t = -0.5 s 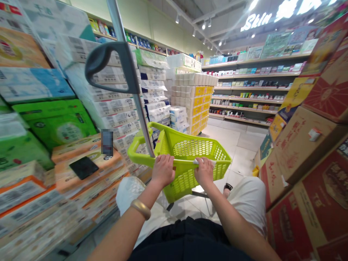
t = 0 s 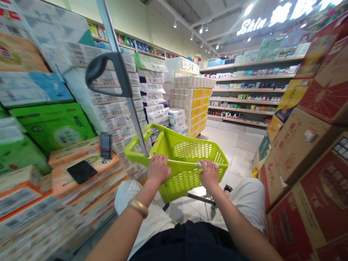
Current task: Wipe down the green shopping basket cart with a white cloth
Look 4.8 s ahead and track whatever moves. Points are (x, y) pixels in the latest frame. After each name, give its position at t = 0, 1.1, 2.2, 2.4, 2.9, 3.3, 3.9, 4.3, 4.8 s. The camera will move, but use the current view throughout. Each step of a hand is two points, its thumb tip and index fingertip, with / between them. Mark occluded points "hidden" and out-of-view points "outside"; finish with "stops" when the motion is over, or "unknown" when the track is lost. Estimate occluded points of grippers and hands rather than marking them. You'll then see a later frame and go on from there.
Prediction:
white cloth: (201, 165) (191, 167) (188, 166) (193, 168) (187, 166) (192, 167) (191, 167) (203, 167) (198, 166)
left hand: (168, 167)/(168, 159) (177, 178)/(179, 161) (180, 179)/(182, 162) (180, 181)/(181, 163) (181, 181)/(182, 164) (182, 182)/(183, 164) stops
right hand: (203, 171)/(199, 162) (196, 175)/(192, 164) (189, 175)/(186, 163) (198, 175)/(193, 164) (190, 177)/(186, 165) (195, 176)/(193, 165) (195, 176)/(191, 165) (204, 173)/(201, 164) (201, 173)/(196, 165)

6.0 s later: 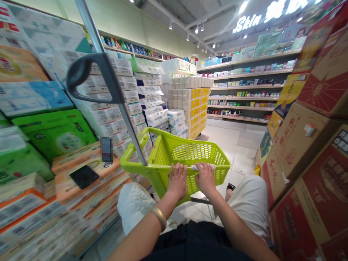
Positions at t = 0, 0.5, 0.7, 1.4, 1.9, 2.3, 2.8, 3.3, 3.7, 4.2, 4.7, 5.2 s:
white cloth: (195, 167) (210, 166) (192, 168) (194, 168) (211, 166) (217, 167) (194, 169) (213, 168) (202, 171) (190, 170) (211, 171) (210, 175)
right hand: (200, 174)/(196, 165) (211, 172)/(209, 164) (196, 177)/(192, 165) (199, 177)/(195, 166) (214, 171)/(211, 164) (219, 173)/(216, 165) (197, 178)/(193, 166) (215, 173)/(212, 166) (205, 175)/(202, 168) (193, 177)/(190, 168) (213, 176)/(211, 169) (213, 178)/(211, 172)

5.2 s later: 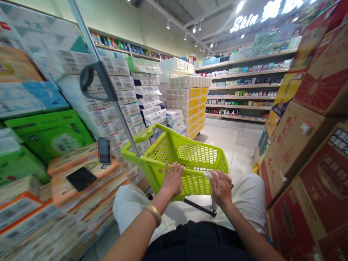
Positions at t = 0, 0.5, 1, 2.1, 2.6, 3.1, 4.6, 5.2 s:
green shopping basket cart: (177, 157) (180, 157) (183, 155) stops
white cloth: (208, 175) (209, 178) (194, 179) (187, 180) (198, 175) (189, 179) stops
left hand: (181, 183)/(184, 168) (181, 183)/(184, 167) (172, 176)/(174, 158) (181, 187)/(184, 178) stops
right hand: (212, 177)/(209, 172) (212, 180)/(210, 175) (198, 181)/(193, 175) (191, 182)/(186, 178) stops

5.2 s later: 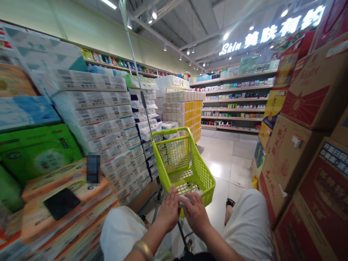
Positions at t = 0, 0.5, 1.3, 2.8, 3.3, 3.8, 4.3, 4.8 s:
white cloth: (185, 199) (184, 199) (199, 188) (198, 189) (193, 194) (208, 191) (210, 190) (204, 190)
left hand: (176, 207)/(181, 196) (176, 206)/(180, 195) (171, 202)/(176, 189) (173, 205)/(179, 191) (168, 205)/(175, 192) (165, 204)/(171, 192) (169, 208)/(176, 195) (169, 210)/(175, 196)
right hand: (187, 203)/(182, 197) (186, 202)/(181, 197) (200, 190)/(196, 185) (188, 197)/(184, 193) (192, 194)/(190, 193) (198, 197)/(194, 192) (199, 198)/(195, 192) (193, 200)/(189, 195)

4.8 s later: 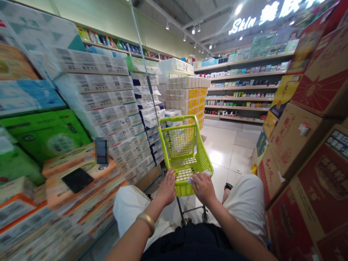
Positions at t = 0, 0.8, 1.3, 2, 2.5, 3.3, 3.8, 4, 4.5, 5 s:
green shopping basket cart: (184, 154) (184, 155) (191, 155) (198, 156) (195, 155) stops
white cloth: (204, 173) (192, 182) (195, 183) (191, 180) (189, 175) (190, 173) (192, 171) (190, 171) (194, 168) (196, 167)
left hand: (172, 190)/(177, 178) (159, 185)/(167, 174) (176, 190)/(182, 177) (189, 194)/(188, 189) (182, 190)/(180, 186) (180, 190)/(178, 187) stops
right hand: (194, 181)/(190, 177) (193, 184)/(189, 180) (188, 194)/(181, 190) (192, 185)/(187, 181) (187, 179)/(183, 176) (187, 180)/(184, 173) (192, 175)/(187, 172) (186, 182)/(180, 177) (188, 181)/(182, 176) (188, 179)/(183, 176)

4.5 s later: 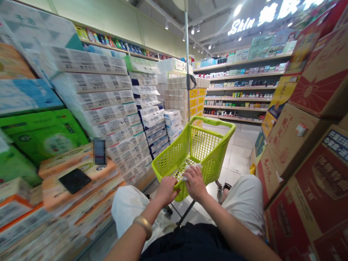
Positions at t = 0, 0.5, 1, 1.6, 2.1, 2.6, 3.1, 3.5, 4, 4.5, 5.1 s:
right hand: (187, 181)/(181, 176) (187, 179)/(181, 176) (190, 175)/(185, 173) (184, 181)/(179, 178) (186, 179)/(181, 177) (190, 175)/(186, 172) (188, 174)/(185, 174) (180, 183)/(177, 180) (179, 184)/(175, 181) (179, 182)/(177, 180) (190, 179)/(185, 173)

